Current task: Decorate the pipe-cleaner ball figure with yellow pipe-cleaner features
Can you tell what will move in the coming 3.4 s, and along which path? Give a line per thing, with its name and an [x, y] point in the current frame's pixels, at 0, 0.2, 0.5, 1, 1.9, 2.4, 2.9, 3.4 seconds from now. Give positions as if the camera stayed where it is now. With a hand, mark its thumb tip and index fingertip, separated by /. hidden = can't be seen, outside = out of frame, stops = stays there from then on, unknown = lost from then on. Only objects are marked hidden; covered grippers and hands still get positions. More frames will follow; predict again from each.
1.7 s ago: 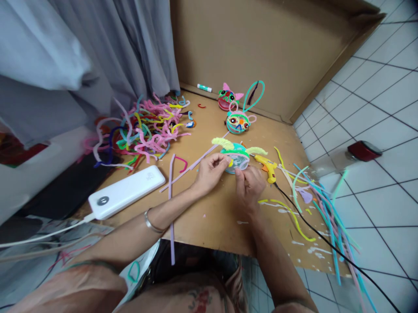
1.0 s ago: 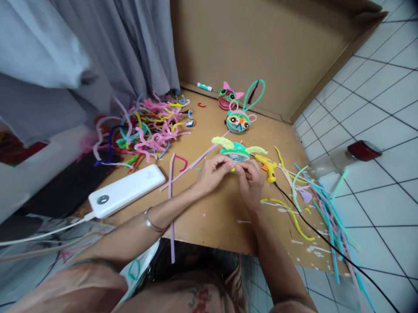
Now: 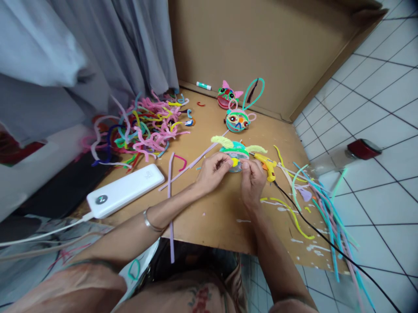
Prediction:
right hand: [246, 164]/[237, 162] [242, 165]/[234, 162] [237, 166]/[233, 162] [237, 165]/[239, 173] [235, 166]/[240, 154] [234, 165]/[234, 160] [233, 169]/[230, 163] [233, 169]/[229, 163]

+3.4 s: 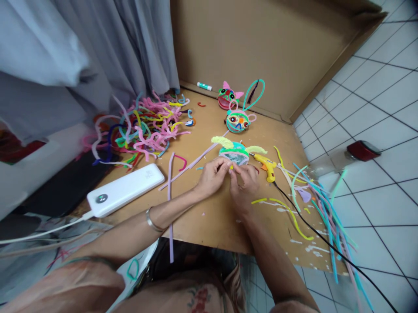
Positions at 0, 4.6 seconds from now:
small yellow pipe-cleaner coil: [231, 168] [196, 178]
long yellow pipe cleaner: [288, 209] [272, 148]
left hand: [233, 162]/[230, 172] [245, 194]/[246, 186]
right hand: [233, 169]/[229, 163] [238, 252]/[232, 263]

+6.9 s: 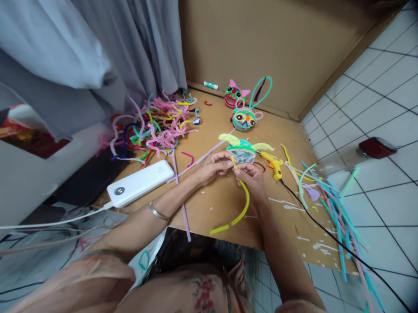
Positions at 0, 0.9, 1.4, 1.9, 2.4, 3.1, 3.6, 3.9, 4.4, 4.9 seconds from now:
long yellow pipe cleaner: [248, 202] [258, 189] [262, 183] [265, 187] [270, 188] [269, 185] [264, 187] [263, 197] [269, 172] [266, 168]
left hand: [235, 164]/[233, 163] [242, 179]/[236, 180] [239, 169]/[231, 172] [235, 158]/[229, 164] [232, 172]/[231, 174] [230, 175]/[230, 177] [229, 166]/[231, 166] [231, 166]/[232, 166] [233, 171]/[230, 171] [232, 166]/[229, 168]
right hand: [234, 170]/[235, 171] [243, 168]/[247, 169] [243, 163]/[242, 166] [240, 167]/[238, 169] [243, 169]/[244, 172] [241, 170]/[241, 172] [236, 172]/[236, 175] [237, 169]/[236, 173] [241, 166]/[237, 168] [238, 168]/[233, 166]

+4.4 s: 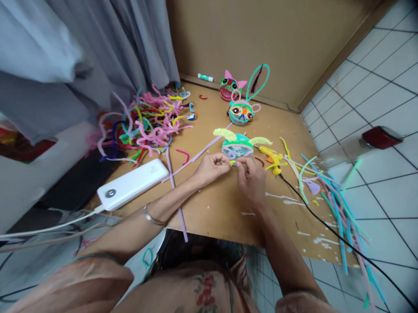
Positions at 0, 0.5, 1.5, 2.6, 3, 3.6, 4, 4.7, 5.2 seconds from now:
long yellow pipe cleaner: [268, 168] [264, 163] [264, 162] [266, 162] [266, 162] [267, 158] [267, 158] [267, 163] [266, 154]
left hand: [230, 168]/[227, 168] [228, 163]/[226, 165] [228, 161]/[226, 164] [237, 162]/[230, 166] [232, 160]/[226, 165] [235, 168]/[230, 168] [237, 164]/[230, 169] [234, 162]/[230, 165] [236, 161]/[231, 168]

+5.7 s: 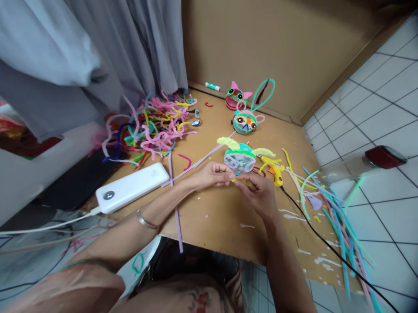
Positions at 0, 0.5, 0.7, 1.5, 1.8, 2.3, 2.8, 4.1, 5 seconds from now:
long yellow pipe cleaner: [266, 165] [271, 171] [269, 168] [268, 162] [268, 161] [273, 176] [271, 166] [274, 174] [278, 169]
left hand: [239, 178]/[231, 183] [237, 169]/[233, 175] [236, 171]/[234, 177] [241, 178]/[234, 182] [238, 181]/[232, 182] [233, 172]/[233, 175] [237, 176]/[234, 181] [233, 173]/[232, 177] [236, 181]/[233, 185]

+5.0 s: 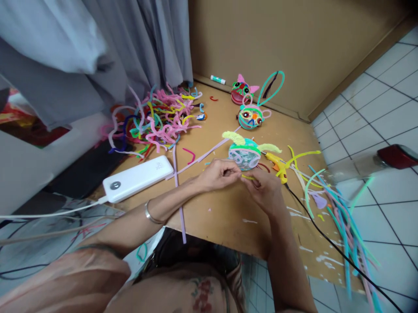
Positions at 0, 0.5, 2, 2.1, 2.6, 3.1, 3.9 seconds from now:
long yellow pipe cleaner: [284, 166] [284, 173] [275, 165] [277, 167] [291, 151] [285, 144] [294, 174]
left hand: [241, 177]/[238, 181] [240, 164]/[238, 170] [241, 171]/[237, 175] [240, 169]/[237, 172] [239, 159]/[238, 164] [246, 153]/[241, 168] [242, 154]/[241, 161]
right hand: [242, 177]/[243, 180] [238, 175]/[237, 172] [247, 174]/[243, 176] [244, 174]/[239, 175] [237, 163]/[242, 170] [243, 159]/[244, 162] [244, 163]/[243, 156]

